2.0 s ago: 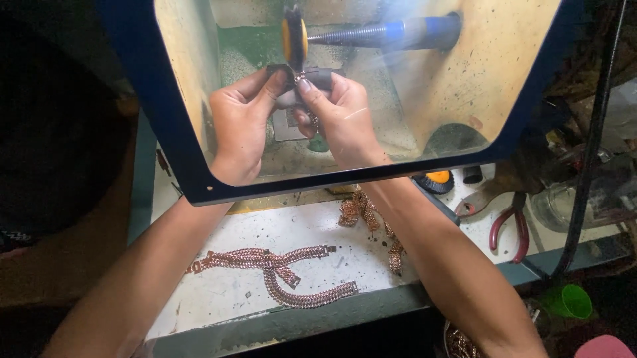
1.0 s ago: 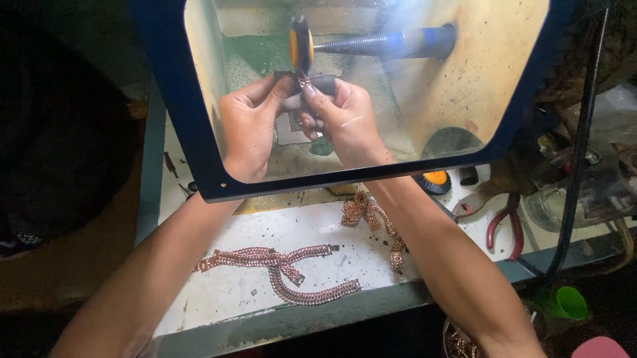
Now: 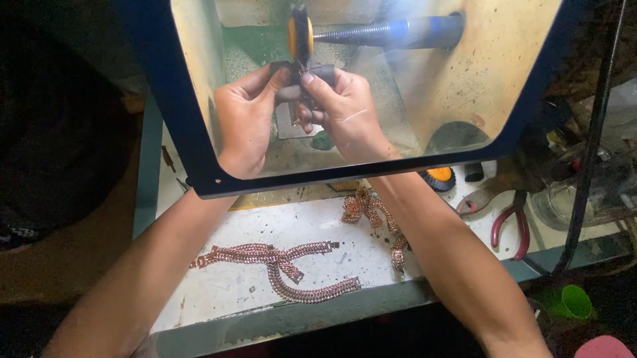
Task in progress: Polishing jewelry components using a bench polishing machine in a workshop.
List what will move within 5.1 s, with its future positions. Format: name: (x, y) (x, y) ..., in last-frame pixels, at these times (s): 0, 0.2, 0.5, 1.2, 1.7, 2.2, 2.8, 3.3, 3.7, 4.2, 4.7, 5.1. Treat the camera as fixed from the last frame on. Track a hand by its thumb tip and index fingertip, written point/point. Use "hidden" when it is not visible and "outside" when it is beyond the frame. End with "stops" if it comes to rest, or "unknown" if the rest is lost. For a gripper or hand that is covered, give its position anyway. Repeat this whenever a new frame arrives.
rose-gold link bracelet: (303, 76) (303, 75) (303, 76) (302, 104) (295, 110) (302, 92) (306, 83) (312, 102) (311, 99) (308, 82) (306, 78) (305, 75)
left hand: (290, 70)/(293, 60) (293, 71)/(294, 60) (294, 73)/(296, 62) (294, 94)/(300, 78) (287, 83)/(288, 82) (293, 76)/(293, 75) (298, 77)/(293, 63) (297, 76)/(298, 61) (302, 67)/(296, 57) (302, 64)/(294, 54) (294, 62)/(287, 53) (303, 59)/(292, 49)
right hand: (301, 76)/(300, 84) (301, 76)/(297, 82) (299, 78)/(300, 84) (303, 101)/(292, 91) (333, 71)/(325, 86) (303, 96)/(297, 99) (300, 86)/(299, 85) (303, 84)/(299, 81) (299, 74)/(294, 81) (293, 79)/(289, 79) (298, 87)/(296, 79) (303, 79)/(300, 79)

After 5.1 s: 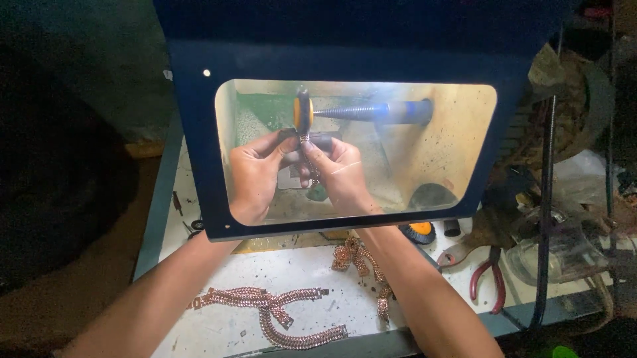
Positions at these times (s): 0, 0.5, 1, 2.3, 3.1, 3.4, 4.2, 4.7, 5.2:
rose-gold link bracelet: (305, 143) (304, 146) (305, 149) (309, 164) (303, 144) stops
left hand: (304, 133)/(296, 123) (302, 135)/(293, 124) (302, 134)/(294, 124) (300, 147)/(288, 130) (302, 137)/(291, 126) (300, 146)/(287, 128) (300, 143)/(287, 130) (302, 141)/(291, 130) (302, 137)/(292, 129)

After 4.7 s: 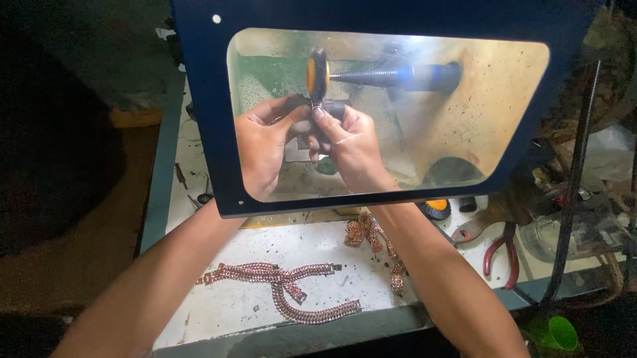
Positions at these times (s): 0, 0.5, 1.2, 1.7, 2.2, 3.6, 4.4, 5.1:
rose-gold link bracelet: (317, 107) (317, 110) (315, 105) (317, 106) (303, 145) (334, 284) (336, 309) (332, 326)
left hand: (319, 107)/(305, 95) (318, 102)/(306, 93) (310, 94)/(300, 87) (314, 98)/(302, 88) (293, 107)/(289, 102) (257, 292)/(254, 268) (264, 340)/(223, 281) (257, 338)/(226, 282)
right hand: (315, 110)/(309, 113) (312, 114)/(309, 112) (311, 105)/(309, 111) (312, 110)/(311, 112) (310, 165)/(304, 159) (404, 268)/(399, 242) (428, 290)/(437, 282) (404, 299)/(397, 268)

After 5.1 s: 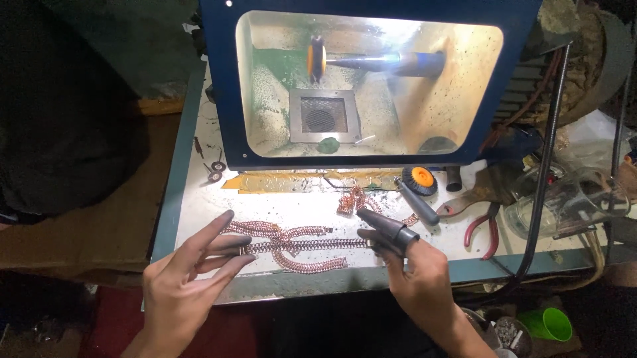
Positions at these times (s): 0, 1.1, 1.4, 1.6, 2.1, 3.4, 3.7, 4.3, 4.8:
rose-gold link bracelet: (307, 245) (285, 245) stops
rose-gold link bracelet: (346, 203) (346, 203) (346, 203) (346, 203) (351, 195) (344, 190) (334, 190) (330, 186) (321, 185)
left hand: (252, 268)/(229, 216) (235, 244)/(233, 236) (254, 256)/(247, 236) (301, 272)/(303, 253) (350, 209)/(342, 202) (314, 186)/(318, 182) (301, 192)/(307, 186) (309, 173)/(312, 163) (281, 184)/(283, 180)
right hand: (377, 247)/(372, 220) (388, 238)/(392, 215) (415, 232)/(426, 221) (423, 228)/(435, 211) (381, 230)/(400, 214) (366, 198)/(374, 177) (381, 200)/(387, 186) (362, 189)/(373, 177) (364, 184)/(360, 172)

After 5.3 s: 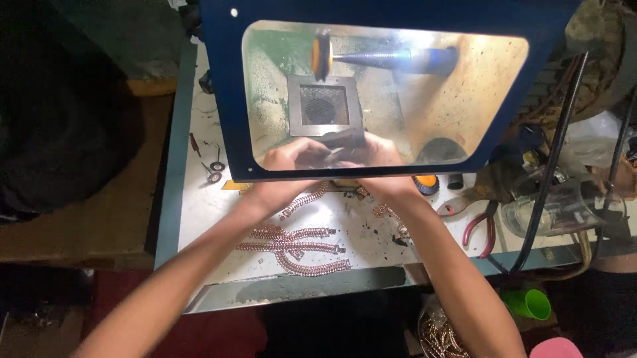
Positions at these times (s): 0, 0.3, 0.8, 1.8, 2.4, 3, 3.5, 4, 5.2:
rose-gold link bracelet: (306, 199) (303, 189) (301, 181) stops
curled rose-gold link bracelet: (383, 211) (383, 211) (383, 211) (383, 211) (383, 211) (383, 211) (396, 224) (375, 185) hidden
green polishing compound lump: (329, 140) (328, 140) (328, 125) (329, 87) (323, 96) (344, 142) (323, 100) (323, 100) (314, 106)
left hand: (337, 176)/(331, 151) (323, 148)/(322, 131) (310, 134)/(305, 122) (309, 133)/(302, 122) (305, 135)/(302, 121) (310, 139)/(305, 127) (314, 136)/(309, 126) (309, 137)/(305, 124) (299, 147)/(303, 138)
right hand: (325, 163)/(323, 141) (320, 138)/(340, 110) (329, 142)/(326, 108) (324, 88)/(335, 78) (314, 103)/(332, 84) (366, 174)/(370, 163) (399, 236)/(413, 232) (376, 192)/(383, 189) (316, 119)/(321, 99)

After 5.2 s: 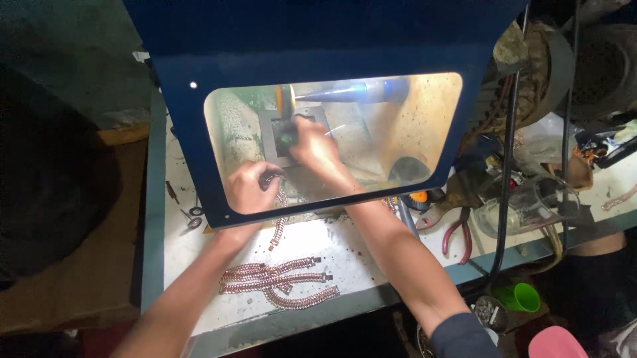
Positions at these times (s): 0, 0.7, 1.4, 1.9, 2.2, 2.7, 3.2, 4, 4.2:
rose-gold link bracelet: (282, 209) (280, 224) (271, 222) (270, 225) hidden hidden hidden hidden hidden
green polishing compound lump: (287, 140) (307, 159) stops
worn flat paintbrush: (451, 199) (451, 199) (451, 199) (451, 199) (453, 194) (451, 209) (364, 205) (364, 255) (416, 252)
left hand: (277, 180)/(279, 172) (281, 182)/(285, 173) (277, 185)/(290, 177) (275, 186)/(293, 181) (277, 187)/(296, 183) (290, 204)/(303, 204) (298, 200)/(305, 199) (331, 236)/(327, 225) (330, 225)/(332, 218)
right hand: (290, 150)/(292, 131) (341, 223)/(345, 205) (344, 240)/(353, 238) (435, 230)/(437, 225) (429, 221)/(426, 208) (438, 253)/(430, 241) (352, 256)/(350, 246) (403, 351)/(395, 322) outside/(458, 320)

